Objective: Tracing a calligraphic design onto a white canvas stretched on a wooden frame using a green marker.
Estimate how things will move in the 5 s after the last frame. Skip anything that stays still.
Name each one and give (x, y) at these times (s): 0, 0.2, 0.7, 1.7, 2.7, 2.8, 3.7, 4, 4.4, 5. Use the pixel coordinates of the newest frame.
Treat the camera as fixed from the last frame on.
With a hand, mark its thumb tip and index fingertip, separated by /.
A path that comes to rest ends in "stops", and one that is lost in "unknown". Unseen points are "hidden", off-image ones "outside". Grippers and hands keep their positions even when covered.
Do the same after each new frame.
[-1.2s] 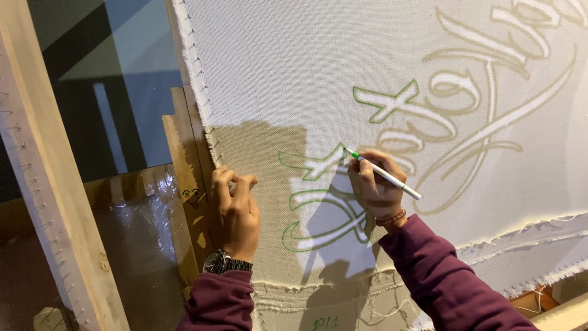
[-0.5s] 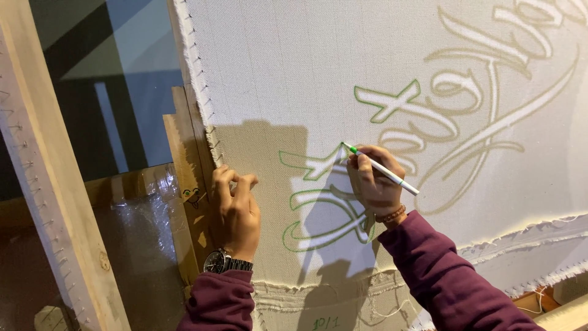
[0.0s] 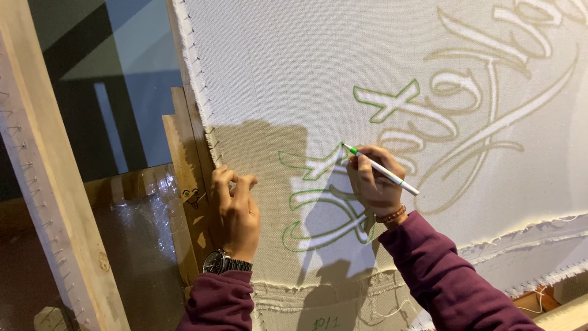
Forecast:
white marker with green collar: (380, 169) (383, 171) (385, 180) (380, 214) (432, 288) (437, 294) (434, 254) (419, 229) (404, 229) (356, 222)
left hand: (234, 191)/(254, 185) (235, 190)/(253, 185) (235, 191)/(253, 186) (237, 190)/(254, 185) (314, 262)/(316, 248) (319, 270)/(318, 254) (330, 279)/(318, 252) (331, 281)/(318, 252) (337, 265)/(326, 236) (323, 236)/(304, 206)
right hand: (362, 153)/(359, 149) (361, 156)/(359, 152) (366, 165)/(361, 162) (357, 200)/(353, 194) (413, 273)/(412, 266) (418, 280)/(416, 272) (418, 246)/(421, 230) (405, 218)/(405, 206) (389, 217)/(392, 204) (342, 209)/(346, 199)

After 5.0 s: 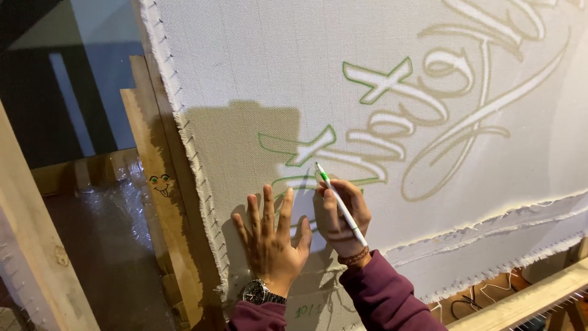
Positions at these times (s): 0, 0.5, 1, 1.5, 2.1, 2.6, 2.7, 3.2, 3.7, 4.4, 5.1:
white marker with green collar: (342, 205) (334, 199) (338, 201) (343, 202) (338, 200) (338, 196) (339, 196) (344, 201) (337, 196) (344, 197) (353, 199)
left hand: (308, 220)/(289, 189) (301, 219)/(278, 187) (301, 219)/(278, 186) (303, 218)/(282, 186) (309, 195)/(306, 171) (314, 193)/(303, 161) stops
right hand: (328, 192)/(332, 182) (323, 185)/(325, 174) (328, 186)/(328, 175) (333, 186)/(332, 176) (327, 184)/(327, 174) (326, 181)/(326, 172) (327, 181)/(325, 173) (333, 185)/(331, 176) (326, 180)/(325, 172) (334, 181)/(332, 173) (341, 183)/(338, 174)

